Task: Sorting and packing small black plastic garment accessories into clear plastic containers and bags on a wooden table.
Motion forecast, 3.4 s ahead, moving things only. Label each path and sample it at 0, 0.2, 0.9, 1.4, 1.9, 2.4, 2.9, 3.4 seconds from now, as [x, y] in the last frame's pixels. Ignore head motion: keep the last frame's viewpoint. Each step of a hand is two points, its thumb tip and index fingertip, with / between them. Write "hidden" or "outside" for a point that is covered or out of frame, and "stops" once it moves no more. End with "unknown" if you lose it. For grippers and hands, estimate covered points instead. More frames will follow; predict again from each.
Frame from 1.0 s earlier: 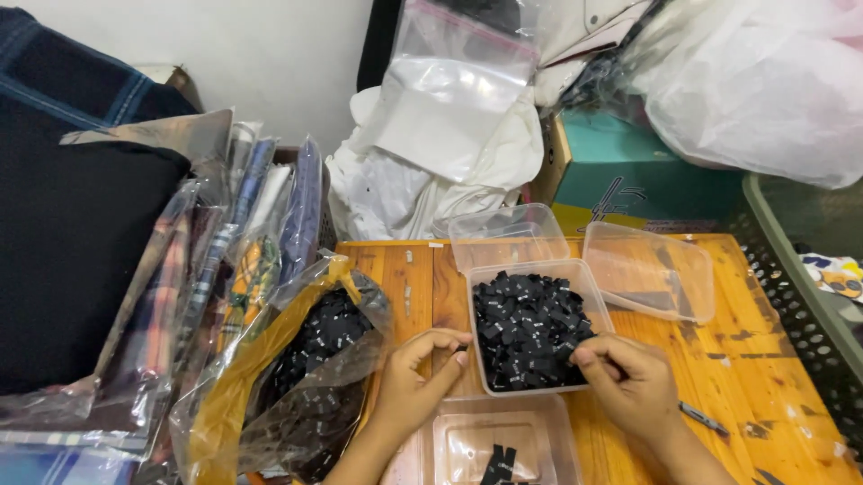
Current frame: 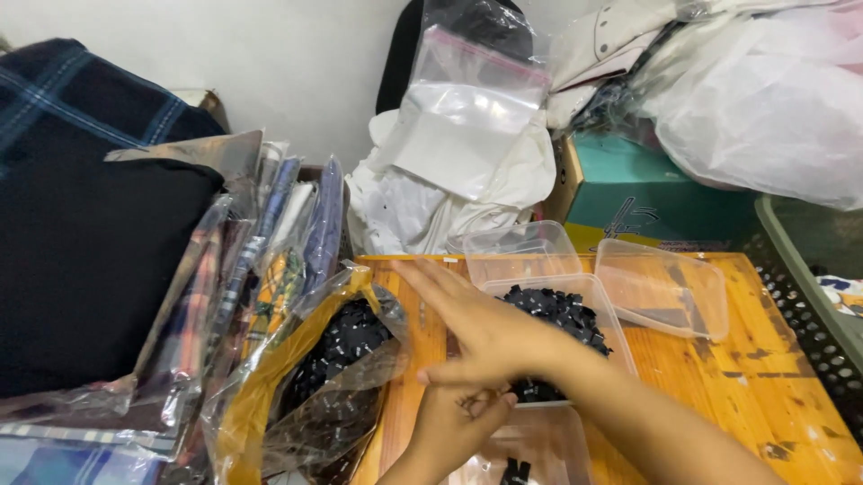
clear plastic container of black tags: [560, 337] [560, 337] [550, 342] [556, 362] stops
small black garment tag: hidden hidden hidden [479, 364] [515, 399] [531, 420] [543, 435] [526, 407]
left hand: [509, 399]/[496, 412] [498, 382]/[495, 383] [486, 373]/[478, 380] [483, 373]/[487, 371] [519, 411]/[517, 408] [534, 429]/[539, 429] [544, 439]/[542, 436] [528, 412]/[528, 412]
right hand: [423, 380]/[396, 264] [423, 273]/[395, 246] [543, 266]/[545, 284] [538, 288]/[562, 314] [508, 409]/[503, 400] [534, 406]/[543, 426] [674, 389]/[646, 395] [775, 464]/[765, 428]

